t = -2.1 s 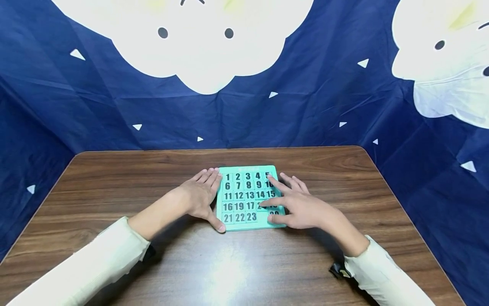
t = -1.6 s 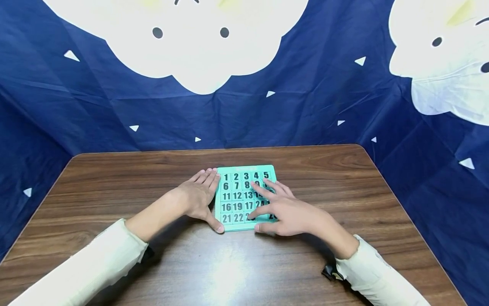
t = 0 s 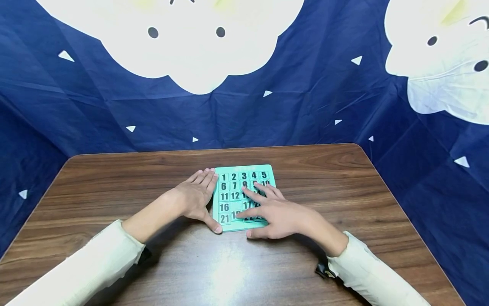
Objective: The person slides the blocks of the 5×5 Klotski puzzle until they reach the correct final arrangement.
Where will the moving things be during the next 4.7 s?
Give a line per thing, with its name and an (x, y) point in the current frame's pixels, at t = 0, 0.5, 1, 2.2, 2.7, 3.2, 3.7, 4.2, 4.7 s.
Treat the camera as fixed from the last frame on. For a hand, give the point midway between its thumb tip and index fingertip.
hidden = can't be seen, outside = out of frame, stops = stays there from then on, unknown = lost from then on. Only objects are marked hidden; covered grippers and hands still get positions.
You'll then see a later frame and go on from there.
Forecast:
number tile 17: (247, 206) (244, 206) (235, 206) stops
number tile 24: hidden hidden (256, 205) (245, 206) stops
number tile 18: (268, 204) (268, 204) (268, 204) (268, 204) (268, 204) (268, 204) (257, 204) (248, 203) (248, 203)
number tile 20: (271, 215) (271, 215) (271, 215) (271, 215) (271, 215) (271, 215) (271, 215) (269, 203) (268, 203)
right hand: (235, 226) (243, 217) (251, 220) (252, 225) (253, 227) (257, 224) (257, 219) (264, 216) (262, 225)

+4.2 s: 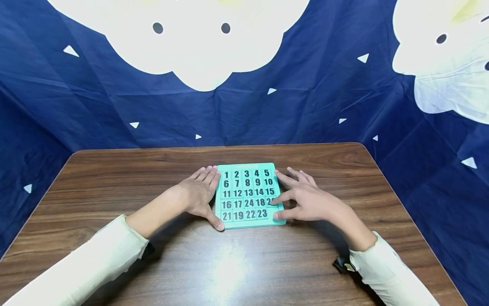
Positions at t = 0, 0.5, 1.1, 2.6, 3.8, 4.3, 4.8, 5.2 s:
number tile 24: (249, 203) (249, 203) (249, 203) (249, 203) (251, 214) (257, 214) (262, 214) (262, 214)
number tile 23: (262, 213) (272, 213) stops
number tile 22: (251, 214) (251, 214) (261, 214) (259, 204) stops
number tile 19: (238, 215) (238, 215) (238, 215) (238, 215) (238, 215) (238, 215) (250, 215) (250, 215)
right hand: (267, 214) (265, 223) (254, 225) (254, 217) (250, 227) (241, 226) (241, 225) (230, 229)

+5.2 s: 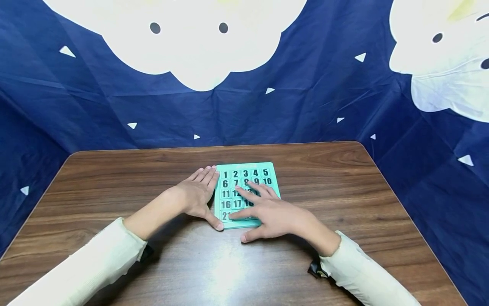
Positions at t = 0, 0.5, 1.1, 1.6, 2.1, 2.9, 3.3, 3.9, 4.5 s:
number tile 17: (237, 204) (237, 204) (237, 204) (237, 204) (225, 204) stops
number tile 24: (261, 213) (261, 213) (261, 213) (261, 213) (261, 213) (261, 213) (261, 213) (261, 213) (249, 214)
number tile 19: (250, 214) (250, 214) (250, 214) (250, 214) (250, 214) (249, 214) (248, 203) stops
number tile 18: (248, 203) (248, 203) hidden hidden (248, 203) (236, 203) stops
number tile 21: (226, 216) (228, 216) (238, 215) stops
number tile 16: (225, 205) (225, 205) (226, 205) (226, 216) stops
right hand: (229, 229) (226, 229) (226, 221) (232, 221) (238, 216) (248, 225) (250, 215) (262, 225) (254, 221)

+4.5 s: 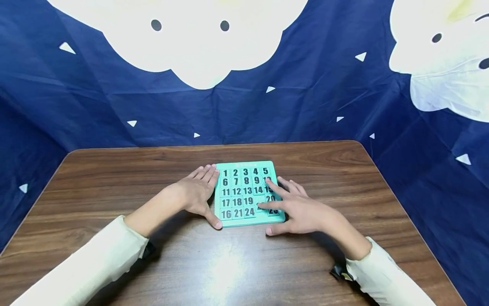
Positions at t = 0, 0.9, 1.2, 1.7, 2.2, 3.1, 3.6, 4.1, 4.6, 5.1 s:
number tile 17: (225, 202) (225, 202) (225, 202) (225, 202) (225, 202) (225, 202) (225, 202) (225, 202) (227, 203) (238, 202)
right hand: (255, 219) (263, 216) (269, 223) (269, 222) (261, 220) (262, 209) (251, 214) (236, 213) (225, 216) (225, 228)

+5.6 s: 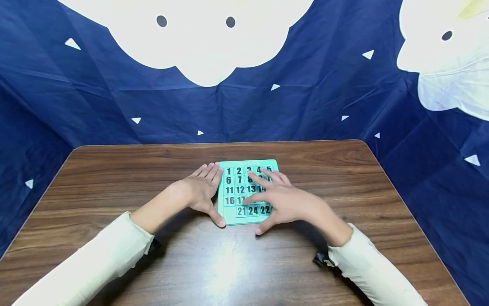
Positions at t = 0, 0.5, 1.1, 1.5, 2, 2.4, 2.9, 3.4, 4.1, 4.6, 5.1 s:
number tile 24: (253, 211) (253, 211) (247, 211) (242, 212) stops
number tile 23: (276, 209) (276, 209) (276, 209) (276, 209) (276, 209) (276, 209) (265, 209) stops
number tile 22: (265, 210) (265, 210) (262, 211) (259, 211) (257, 211) stops
number tile 19: hidden (263, 199) (263, 199) (263, 199) (263, 199) (263, 199) (263, 199) (263, 199) (263, 199) (274, 198) (275, 199)
number tile 20: (274, 198) (274, 198) (274, 198) (274, 198) (274, 198) (274, 198) (274, 198) (275, 198) (276, 208) stops
number tile 21: (241, 212) (241, 212) (230, 213) stops
right hand: (242, 219) (270, 223) (235, 230) (243, 227) (257, 226) (272, 221) (268, 215) (272, 210) (267, 211) (270, 208) (251, 216)

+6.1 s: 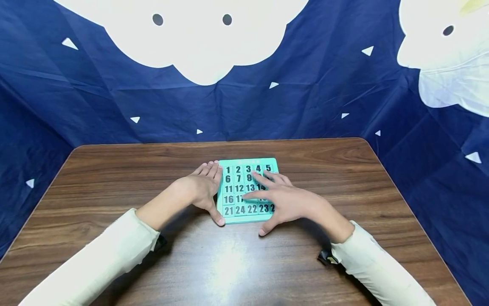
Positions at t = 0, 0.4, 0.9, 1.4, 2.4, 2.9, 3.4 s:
number tile 17: (240, 199) (243, 199) (243, 199) (244, 199) (251, 198) (241, 199) (239, 199)
number tile 18: (263, 199) (263, 199) (263, 199) (263, 199) (263, 199) (257, 199) (252, 199)

